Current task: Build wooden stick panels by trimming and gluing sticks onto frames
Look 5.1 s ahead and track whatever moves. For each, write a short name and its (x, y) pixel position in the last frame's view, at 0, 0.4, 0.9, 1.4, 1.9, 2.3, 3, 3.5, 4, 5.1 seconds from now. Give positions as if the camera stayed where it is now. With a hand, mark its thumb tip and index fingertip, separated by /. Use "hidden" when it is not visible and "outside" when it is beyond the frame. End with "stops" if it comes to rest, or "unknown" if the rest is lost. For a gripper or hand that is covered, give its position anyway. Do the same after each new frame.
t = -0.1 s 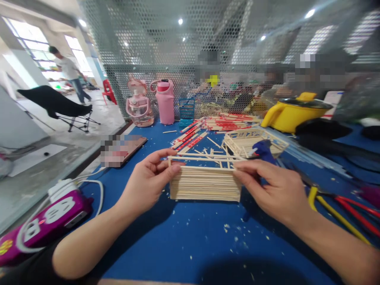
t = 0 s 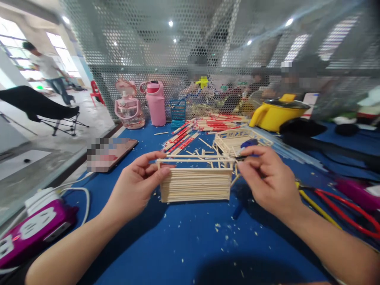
wooden stick panel: (196, 181) (196, 183) (196, 185) (195, 184) (194, 183) (194, 184) (197, 193) (199, 196) (193, 175) (207, 174)
long wooden stick: (197, 161) (193, 162) (191, 163) (191, 163) (189, 162) (189, 163) (191, 162) (191, 165) (186, 166) (197, 164)
left hand: (173, 167)/(168, 157) (174, 170)/(166, 158) (173, 170)/(166, 158) (175, 172)/(167, 159) (172, 170)/(165, 158) (171, 172)/(165, 159) (172, 171)/(164, 160) (173, 170)/(168, 163) (172, 172)/(164, 157) (206, 180)/(211, 173)
right hand: (240, 163)/(237, 155) (240, 175)/(230, 167) (230, 169)/(230, 175) (229, 169)/(232, 178) (237, 168)/(230, 173) (230, 172)/(228, 173) (236, 174)/(223, 169) (232, 169)/(234, 181) (229, 172)/(224, 174) (289, 152)/(291, 151)

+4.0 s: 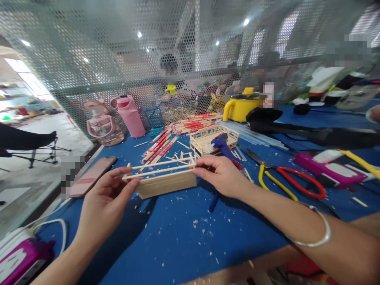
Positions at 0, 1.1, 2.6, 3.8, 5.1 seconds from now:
wooden stick panel: (166, 180) (177, 177) (176, 164) (159, 169) (159, 169)
long wooden stick: (159, 173) (169, 168) (170, 237) (177, 191) (181, 198)
red and yellow handled scissors: (282, 177) (282, 177) hidden (213, 216) (210, 214)
left hand: (142, 182)/(133, 170) (176, 182)/(179, 175) (179, 169)/(178, 166) (181, 198)/(188, 204) (184, 205)/(192, 197)
right hand: (194, 170)/(192, 173) (231, 143)/(233, 142) unknown

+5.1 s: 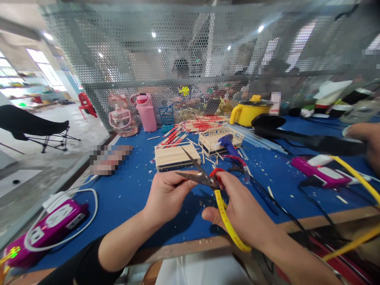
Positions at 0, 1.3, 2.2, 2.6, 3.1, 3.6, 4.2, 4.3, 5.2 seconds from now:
wooden stick panel: (176, 157) (176, 157) (176, 157) (176, 157) (183, 160) (184, 166) stops
long wooden stick: (196, 176) (201, 173) (204, 175) (204, 125) (198, 144) (184, 159) (185, 161) (185, 161) (185, 157)
red and yellow handled scissors: (217, 190) hidden (281, 177) stops
left hand: (199, 180)/(205, 175) (195, 178)/(206, 172) (200, 180)/(208, 168) (150, 133)/(147, 130) (166, 155)/(158, 145) (166, 165)/(159, 153) (167, 162)/(160, 156) (168, 163)/(159, 156) (168, 164)/(159, 151)

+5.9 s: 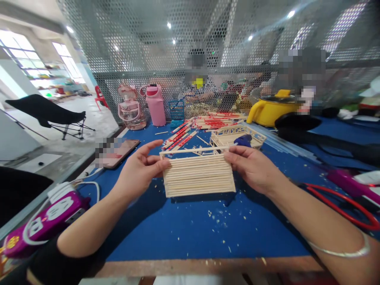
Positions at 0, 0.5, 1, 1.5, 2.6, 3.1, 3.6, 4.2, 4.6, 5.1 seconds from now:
wooden stick panel: (198, 174) (196, 164) (198, 171) (194, 174) (192, 172) (190, 168) stops
long wooden stick: (196, 150) (196, 155) (196, 148) (193, 152) (189, 151) (188, 148) stops
blue hot glue gun: (243, 142) (243, 142) (243, 142) (243, 142) (243, 142) (246, 146) (279, 132) (267, 158) (262, 156) (265, 158)
left hand: (172, 160)/(165, 143) (173, 159)/(164, 150) (172, 158)/(176, 156) (175, 161)/(178, 159) (171, 161)/(173, 158) (170, 158)/(172, 156) stops
right hand: (223, 155)/(223, 156) (218, 157)/(220, 159) (221, 155)/(222, 157) (218, 156)/(220, 161) (234, 144)/(230, 152) (240, 157)/(248, 144) (265, 144)/(257, 145) (263, 167)/(267, 186) (259, 165)/(256, 178) (261, 166)/(259, 180)

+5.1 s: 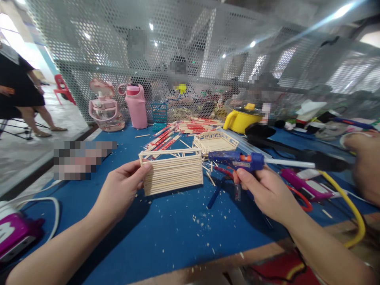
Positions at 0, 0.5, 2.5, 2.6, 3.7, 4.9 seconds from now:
blue hot glue gun: (240, 162) (247, 164) (249, 164) (257, 170) (246, 170) (224, 147)
left hand: (152, 163)/(154, 160) (156, 169)/(160, 161) (156, 177)/(163, 176) (157, 177)/(163, 174) (159, 177)/(159, 183) (157, 175)/(156, 184)
right hand: (238, 169)/(236, 181) (239, 174)/(241, 189) (243, 175)/(238, 179) (252, 181)/(243, 181) (242, 180)/(234, 173) (219, 170)/(222, 175)

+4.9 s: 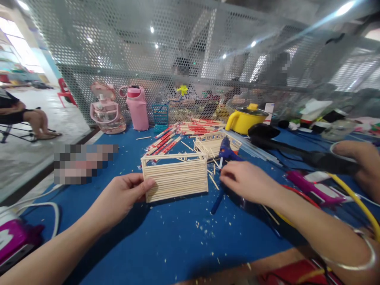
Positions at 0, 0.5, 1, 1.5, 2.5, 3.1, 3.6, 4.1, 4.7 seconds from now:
short wooden stick piece: hidden (220, 163) (214, 168) (221, 170) (239, 188) (241, 193) (233, 177) (223, 166) (215, 171)
left hand: (159, 180)/(158, 188) (158, 181)/(151, 197) (157, 183)/(155, 191) (157, 180)/(154, 187) (156, 179)/(151, 191) (156, 179)/(151, 192) (156, 180)/(153, 189) (158, 181)/(157, 186) (161, 183)/(162, 182)
right hand: (223, 174)/(225, 179) (226, 167)/(225, 172) (225, 171)/(218, 168) (229, 169)/(223, 170) (239, 184)/(253, 197) (236, 195)/(233, 196) (230, 181)/(223, 174) (222, 169)/(221, 167) (221, 169)/(220, 173)

